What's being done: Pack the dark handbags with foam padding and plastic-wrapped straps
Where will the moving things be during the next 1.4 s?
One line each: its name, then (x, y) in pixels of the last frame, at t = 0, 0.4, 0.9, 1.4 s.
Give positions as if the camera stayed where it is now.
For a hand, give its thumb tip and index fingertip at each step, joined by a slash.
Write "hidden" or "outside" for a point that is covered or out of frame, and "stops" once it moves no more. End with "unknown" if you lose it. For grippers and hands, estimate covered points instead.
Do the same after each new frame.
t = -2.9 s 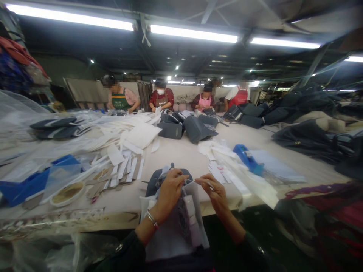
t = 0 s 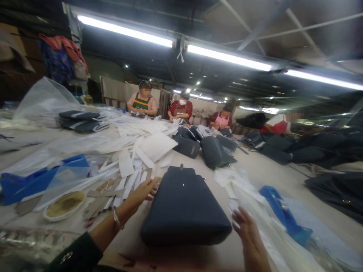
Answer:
dark navy handbag with gold clasp flap: (185, 206) (180, 218) (180, 213) (178, 210)
left hand: (160, 177)/(160, 184) (167, 198)/(166, 187) (169, 184)/(166, 179) (167, 193)/(168, 183)
right hand: (241, 224)/(239, 210) (222, 225)/(223, 213) (204, 194)/(198, 183) (177, 204)/(171, 193)

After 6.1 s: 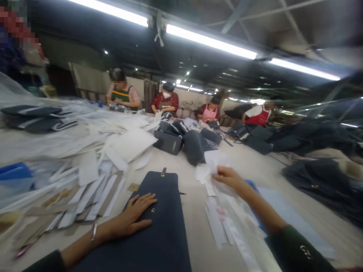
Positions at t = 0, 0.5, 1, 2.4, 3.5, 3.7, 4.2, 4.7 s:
dark navy handbag with gold clasp flap: (152, 230) (160, 244) (157, 241) (159, 246) stops
translucent white foam sheet: (217, 165) (148, 203) (144, 203) (147, 210) (151, 203) (152, 204) (153, 209) (153, 211)
left hand: (150, 220)/(159, 201) (143, 214)/(152, 204) (123, 182)/(138, 188) (147, 205)/(158, 193) (143, 213)/(149, 211) (143, 205)/(150, 207) (149, 201)/(154, 201) (150, 202)/(154, 197)
right hand: (212, 177)/(218, 179) (159, 226)/(151, 212) (150, 215)/(145, 207) (145, 228)/(143, 202) (153, 226)/(153, 212) (152, 222)/(156, 212) (161, 204)/(158, 195) (160, 204)/(162, 198)

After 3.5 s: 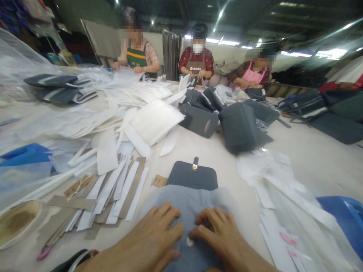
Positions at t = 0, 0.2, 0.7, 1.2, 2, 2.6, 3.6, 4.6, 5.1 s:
translucent white foam sheet: (187, 227) (188, 227) (189, 228) (189, 230) (189, 231) (186, 231) (187, 236) (189, 238) (189, 240)
left hand: (177, 253)/(186, 247) (176, 228)/(186, 234) (181, 213)/(189, 213) (183, 214)/(187, 205) (187, 211)/(184, 204) (174, 194)/(175, 205) (188, 237)/(198, 212) (174, 233)/(191, 229) (178, 231)/(191, 231)
right hand: outside/(191, 242) (192, 268)/(195, 242) (198, 218)/(195, 207) (197, 219)/(199, 208) (198, 221)/(203, 210) (203, 209)/(194, 199) (209, 210)/(198, 199) (194, 237)/(190, 242) (194, 240)/(189, 250)

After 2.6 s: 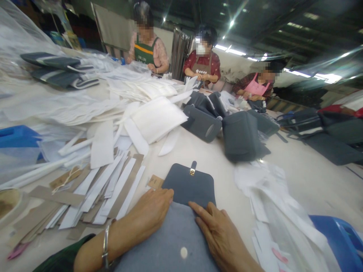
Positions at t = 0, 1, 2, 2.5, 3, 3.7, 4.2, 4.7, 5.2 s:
dark navy handbag with gold clasp flap: (179, 243) (179, 243) (179, 243) (179, 243) (179, 243) (179, 243) (180, 243) (174, 247) (169, 254)
translucent white foam sheet: (179, 238) (180, 244) (181, 247) (181, 249) (184, 260) (186, 261) (189, 258) (184, 266) outside
left hand: (171, 198)/(170, 209) (182, 247)/(195, 220) (167, 241)/(186, 238) (171, 239)/(185, 240) (179, 263)/(185, 246) outside/(185, 257) outside/(192, 251) outside/(185, 255) outside
right hand: (199, 217)/(190, 204) (206, 219)/(195, 205) (188, 246)/(183, 252) (188, 250)/(182, 261) outside (202, 236)/(188, 234) unknown

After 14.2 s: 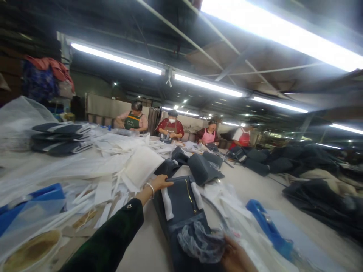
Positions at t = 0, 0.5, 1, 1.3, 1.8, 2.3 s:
dark handbag with gold zipper and plastic-wrapped straps: (188, 223) (186, 225) outside outside outside outside
left hand: (171, 182)/(168, 179) (159, 193)/(157, 191) unknown
right hand: (219, 234)/(217, 235) (206, 177)/(212, 177) (186, 187)/(188, 189) (191, 187)/(194, 191) (177, 192)/(181, 194) (171, 184)/(169, 193)

